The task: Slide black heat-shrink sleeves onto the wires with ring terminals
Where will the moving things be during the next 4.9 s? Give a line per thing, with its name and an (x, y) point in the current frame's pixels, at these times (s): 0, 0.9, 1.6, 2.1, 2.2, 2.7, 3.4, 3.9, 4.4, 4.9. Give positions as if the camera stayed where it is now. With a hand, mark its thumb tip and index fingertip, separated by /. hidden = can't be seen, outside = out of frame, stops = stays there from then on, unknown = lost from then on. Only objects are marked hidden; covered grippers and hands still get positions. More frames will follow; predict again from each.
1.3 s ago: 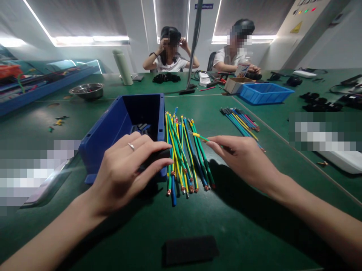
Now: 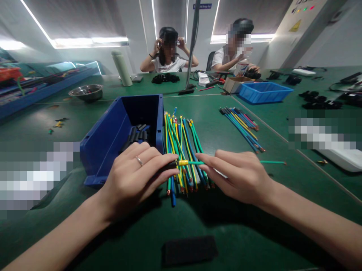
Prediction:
green-yellow wire with ring terminal: (231, 163) (226, 167) (231, 151) (229, 155) (228, 156) (228, 157) (229, 155) (226, 147) (214, 143) (219, 126)
black heat-shrink sleeve: (168, 165) (173, 173) (183, 147) (188, 156) (189, 158) (191, 161) (190, 160) (185, 154) (166, 146) (173, 123)
left hand: (173, 171)/(176, 159) (180, 181)/(183, 163) (161, 157)/(164, 140) (166, 164)/(171, 154) (166, 164)/(172, 154) (168, 166)/(172, 155) (167, 165)/(175, 156) (160, 158)/(167, 156) (139, 146)/(144, 154) (132, 137)/(134, 133)
right hand: (204, 167)/(198, 160) (202, 172)/(197, 168) (213, 152)/(209, 148) (209, 158)/(203, 149) (209, 159)/(201, 151) (207, 167)/(201, 157) (209, 163)/(199, 153) (217, 150)/(216, 148) (223, 145)/(221, 142) (232, 133)/(233, 132)

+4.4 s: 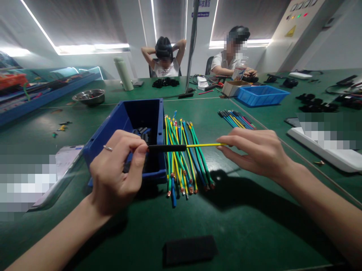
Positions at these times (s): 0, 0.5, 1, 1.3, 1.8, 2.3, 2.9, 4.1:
green-yellow wire with ring terminal: (212, 145) (218, 128) (228, 124) (227, 132) (228, 139) (229, 140) (231, 138) (236, 132)
black heat-shrink sleeve: (167, 148) (173, 126) (190, 111) (196, 117) (199, 122) (198, 122) (204, 120) (219, 115)
left hand: (142, 148)/(146, 156) (135, 139)/(137, 136) (151, 154)/(146, 162) (151, 153)/(146, 163) (152, 154)/(146, 166) (153, 153)/(149, 163) (153, 151)/(153, 158) (150, 154)/(151, 148)
right hand: (221, 147)/(219, 144) (229, 135)/(231, 134) (227, 127)/(233, 134) (223, 131)/(229, 141) (224, 137)/(224, 136) (223, 142)/(222, 141) (227, 138)/(225, 136) (235, 133)/(231, 133)

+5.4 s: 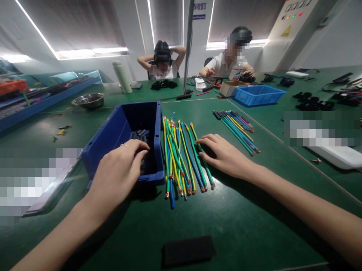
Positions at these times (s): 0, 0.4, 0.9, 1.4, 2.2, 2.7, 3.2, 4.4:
green-yellow wire with ring terminal: (202, 154) (218, 150) (222, 150) (227, 143) (219, 149) (216, 147) (217, 149) (216, 157)
black heat-shrink sleeve: hidden (144, 139) (146, 141) (151, 143) (154, 146) (159, 151) (159, 155) (165, 165)
left hand: (146, 151)/(148, 150) (142, 144)/(144, 138) (144, 148)/(152, 134) (150, 149)/(158, 137) (152, 154)/(161, 141) (155, 157)/(165, 145) (155, 162)/(167, 147) (164, 167)/(173, 158)
right hand: (202, 154)/(197, 145) (212, 147)/(209, 145) (221, 152)/(212, 143) (218, 144)/(217, 143) (210, 151)/(203, 147) (218, 150)/(200, 148) (219, 151)/(199, 147) (213, 158)/(199, 154)

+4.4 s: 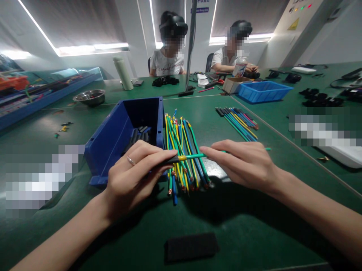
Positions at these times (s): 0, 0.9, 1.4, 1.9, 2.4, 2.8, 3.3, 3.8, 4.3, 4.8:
green-yellow wire with ring terminal: (221, 154) (223, 150) (224, 147) (224, 148) (225, 151) (226, 152) (225, 155) (224, 155) (223, 153) (211, 152)
black heat-shrink sleeve: (168, 161) (174, 152) (176, 148) (177, 149) (185, 152) (188, 156) (187, 159) (186, 157) (183, 157) (173, 149)
left hand: (167, 163)/(176, 154) (160, 160)/(162, 146) (157, 156)/(161, 146) (158, 157)/(162, 148) (162, 161)/(170, 151) (166, 165)/(175, 153) (166, 163)/(172, 156) (166, 161)/(171, 154) (163, 161)/(167, 159) (150, 152)/(156, 147)
right hand: (218, 155)/(203, 151) (214, 153)/(206, 146) (214, 151)/(207, 144) (214, 150)/(207, 145) (214, 153)/(206, 147) (213, 156)/(203, 150) (212, 158)/(202, 152) (212, 159)/(199, 151) (212, 159)/(200, 151) (216, 155)/(218, 157)

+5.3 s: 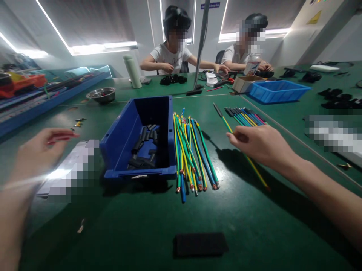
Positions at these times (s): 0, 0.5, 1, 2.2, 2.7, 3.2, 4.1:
green-yellow wire with ring terminal: (238, 143) (242, 144) (242, 145) (241, 145) (241, 145) (239, 145) (231, 137)
black heat-shrink sleeve: (218, 110) (222, 117) (221, 120) (219, 120) (218, 120) (218, 120) (216, 117)
left hand: (71, 141)/(76, 135) (79, 151)/(90, 146) (50, 153)/(64, 150) (52, 155)/(65, 155) (51, 156)/(64, 155) (43, 151)/(58, 146) (124, 172)/(134, 174)
right hand: (227, 137)/(239, 144) (230, 135)/(239, 145) (228, 136)/(240, 145) (227, 137)/(239, 145) (227, 137)/(237, 144) (227, 137)/(236, 144) (229, 140)/(226, 133)

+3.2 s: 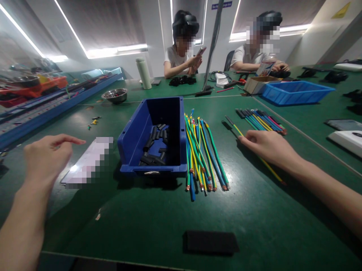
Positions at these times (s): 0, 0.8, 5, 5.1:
green-yellow wire with ring terminal: (252, 147) (242, 139) (253, 129) (253, 129)
black heat-shrink sleeve: (229, 121) (227, 118) (235, 111) (235, 111)
left hand: (69, 145)/(80, 141) (140, 166)/(148, 169) unknown
right hand: (238, 138)/(248, 146) (240, 141)/(237, 135) (250, 136)/(250, 133) (250, 136)/(249, 133)

